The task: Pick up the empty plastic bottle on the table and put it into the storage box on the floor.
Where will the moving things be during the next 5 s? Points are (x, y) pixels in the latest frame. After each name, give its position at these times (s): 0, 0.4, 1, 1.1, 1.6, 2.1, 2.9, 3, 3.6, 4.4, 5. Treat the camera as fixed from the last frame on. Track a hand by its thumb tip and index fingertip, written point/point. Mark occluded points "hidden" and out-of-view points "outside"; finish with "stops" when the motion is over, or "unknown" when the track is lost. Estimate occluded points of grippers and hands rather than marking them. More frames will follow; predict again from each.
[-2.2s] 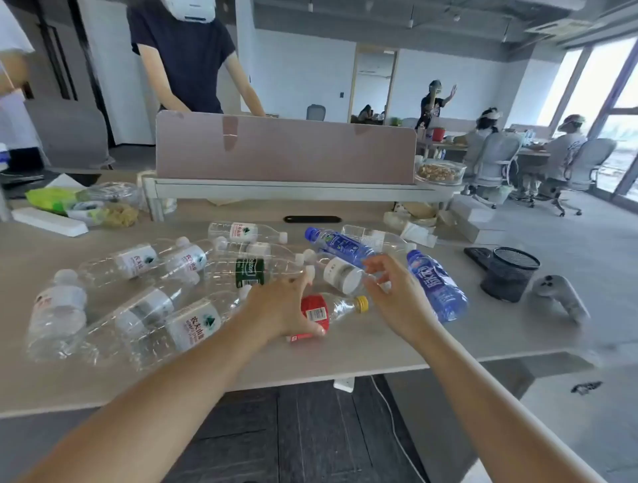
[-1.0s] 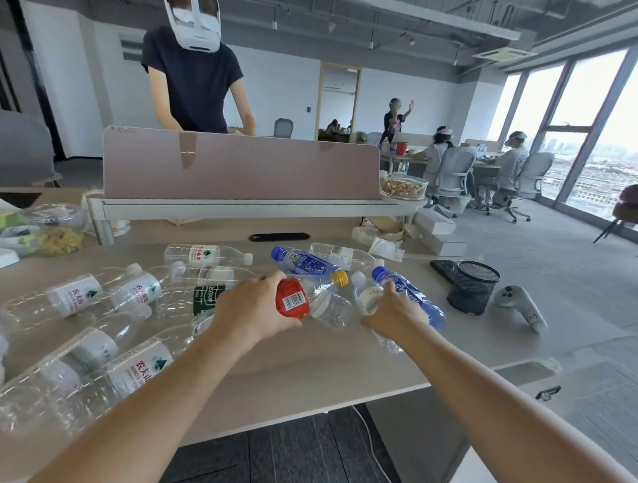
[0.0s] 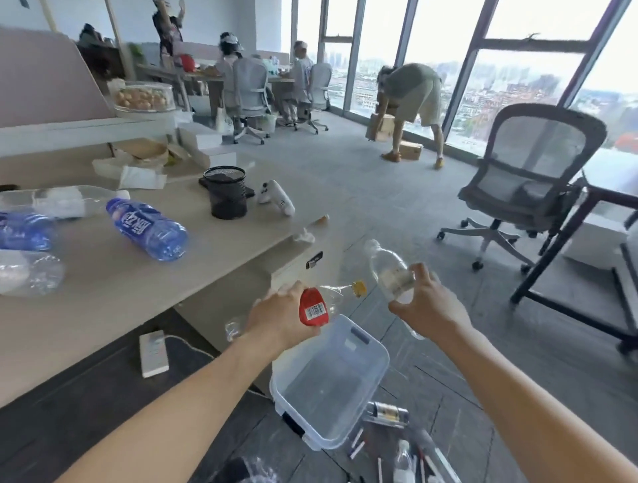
red-label bottle with yellow cap: (310, 308) (324, 344) (356, 374) stops
clear bottle with white label: (397, 283) (401, 327) (366, 339) (345, 357) (329, 416) stops
clear bottle with white label: (14, 272) (14, 272) (14, 272) (14, 272) (14, 272) (14, 272) (3, 247) (1, 251) (158, 264) (341, 359) (316, 372)
blue plastic bottle: (148, 228) (148, 228) (148, 228) (148, 228) (148, 228) (148, 228) (134, 221) (134, 219) (221, 227) (436, 312) (353, 351)
left hand: (323, 328)/(307, 293) (344, 353)/(323, 327) (309, 348)/(307, 339) (303, 337)/(302, 326) (263, 292)/(262, 271) (34, 261)/(30, 235) (8, 254)/(12, 204) (5, 256)/(11, 207) (157, 279)/(164, 230) (345, 342)/(365, 307) (311, 327)/(312, 305)
right hand: (389, 301)/(408, 275) (393, 332)/(408, 316) (350, 341)/(375, 328) (344, 339)/(365, 318) (305, 293)/(313, 268) (171, 248)/(177, 222) (115, 228)/(134, 197) (117, 230)/(139, 199) (221, 250)/(238, 210) (430, 334)/(447, 301) (356, 335)/(377, 307)

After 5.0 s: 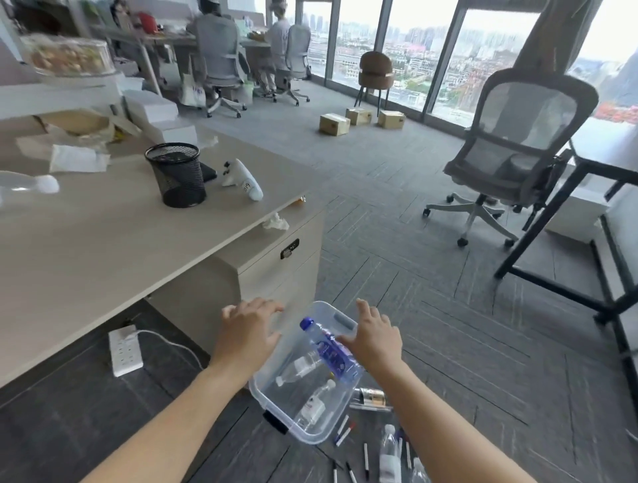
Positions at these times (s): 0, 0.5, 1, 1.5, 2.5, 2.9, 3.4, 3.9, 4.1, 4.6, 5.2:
blue plastic bottle: (332, 352) (313, 373) stops
clear bottle with dark green label: outside outside outside outside hidden hidden outside (204, 306) (274, 307) (286, 383) (286, 383)
clear bottle with red and white label: hidden hidden hidden hidden hidden hidden outside (319, 300) (373, 303) (359, 303) hidden
left hand: (282, 330)/(284, 304) (198, 297)/(199, 267) outside outside unknown
right hand: (335, 334)/(358, 301) (254, 288)/(260, 265) outside outside unknown

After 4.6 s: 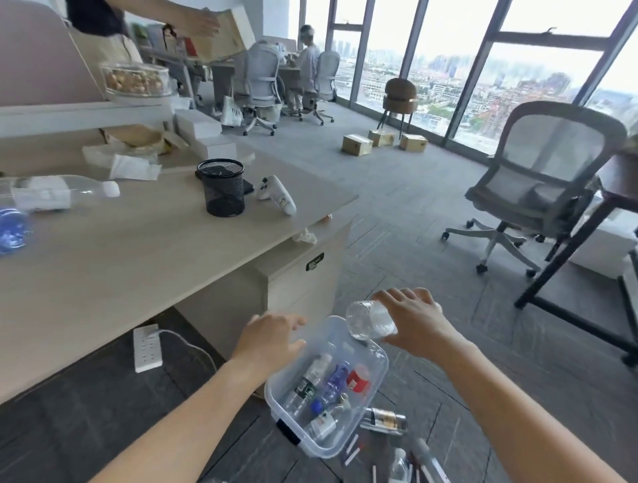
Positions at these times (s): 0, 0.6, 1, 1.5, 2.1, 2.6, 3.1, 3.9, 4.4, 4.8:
clear bottle with red and white label: hidden hidden hidden hidden hidden hidden hidden (321, 312) (334, 419) hidden
clear bottle with white label: hidden hidden hidden hidden outside hidden outside (409, 323) (380, 328) hidden
left hand: (304, 336)/(305, 316) (165, 298)/(165, 269) outside unknown
right hand: (375, 339)/(369, 294) (279, 310)/(276, 275) (18, 286)/outside unknown

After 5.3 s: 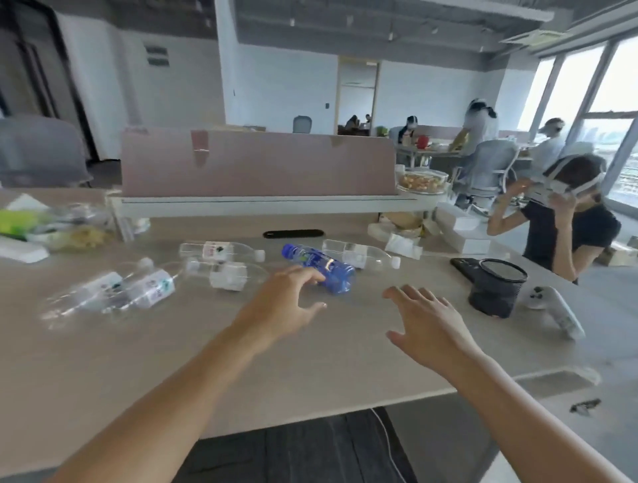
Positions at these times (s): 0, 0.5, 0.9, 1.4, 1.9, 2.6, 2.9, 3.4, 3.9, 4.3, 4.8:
clear bottle with red and white label: (148, 290) (147, 285) (152, 287) (88, 332) (114, 344) (438, 365) (601, 470) outside hidden hidden hidden
clear bottle with red and white label: (228, 276) (228, 276) (228, 276) (227, 275) (267, 302) (583, 352) outside outside hidden hidden hidden
left hand: (319, 305)/(319, 279) (152, 292)/(145, 270) (148, 302)/(145, 271) (78, 360)/(72, 309) (119, 378)/(103, 328) (441, 399)/(428, 333) outside/(582, 442) outside/(584, 465) (503, 379)/(498, 368) (312, 290)/(311, 283) (132, 277)/(120, 255)
right hand: (380, 328)/(379, 291) (241, 314)/(237, 279) (224, 302)/(220, 274) (208, 288)/(205, 260) (243, 317)/(251, 281) (558, 370)/(574, 314) outside outside (573, 387)/(551, 366) (365, 297)/(356, 284) (234, 276)/(222, 264)

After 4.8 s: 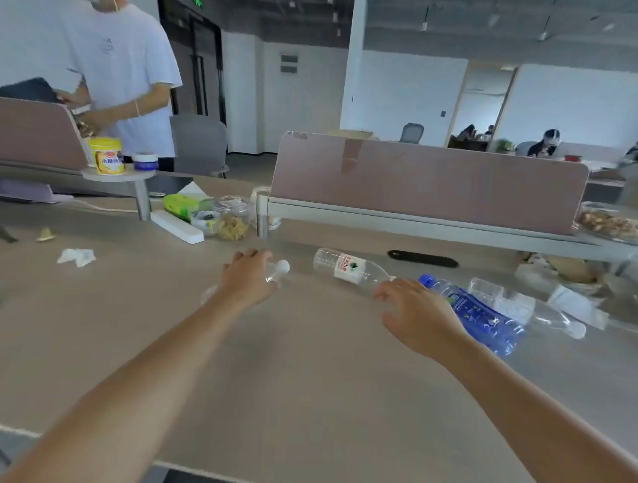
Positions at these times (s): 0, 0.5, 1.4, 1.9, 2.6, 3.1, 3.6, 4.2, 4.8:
clear bottle with red and white label: (246, 280) (239, 278) (305, 276) outside outside outside hidden hidden hidden
clear bottle with red and white label: (350, 268) (349, 265) (416, 256) outside hidden outside hidden hidden hidden
blue plastic bottle: (476, 316) (476, 316) (476, 316) (476, 316) (476, 316) (476, 316) (476, 316) (466, 318) (406, 298)
left hand: (283, 284)/(273, 259) (250, 292)/(240, 262) (320, 295)/(308, 258) outside outside outside outside (456, 328)/(492, 307) (431, 320)/(428, 289)
right hand: (391, 312)/(376, 293) (337, 271)/(337, 242) (403, 272)/(406, 238) outside unknown

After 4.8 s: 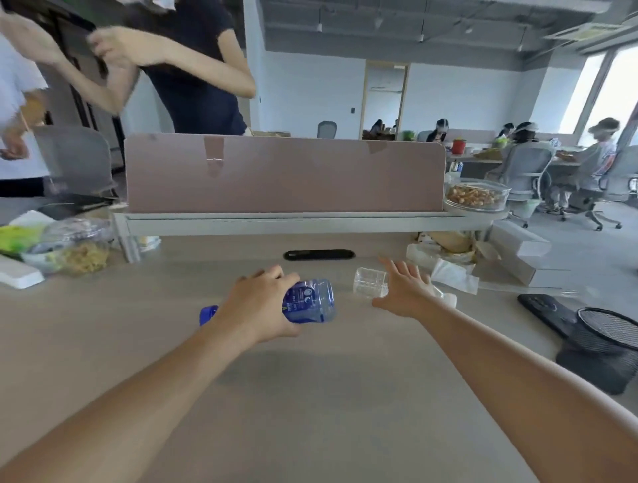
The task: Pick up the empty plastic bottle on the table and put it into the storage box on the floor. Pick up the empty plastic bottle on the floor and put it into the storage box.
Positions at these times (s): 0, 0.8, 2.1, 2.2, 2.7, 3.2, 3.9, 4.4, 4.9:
blue plastic bottle: (276, 307) (364, 337) outside stops
clear bottle with white label: (399, 288) (615, 379) outside outside outside hidden hidden hidden hidden
left hand: (299, 327)/(297, 292) (427, 402)/(423, 334) outside outside outside unknown
right hand: (370, 299)/(382, 258) (563, 398)/(573, 324) outside outside outside unknown

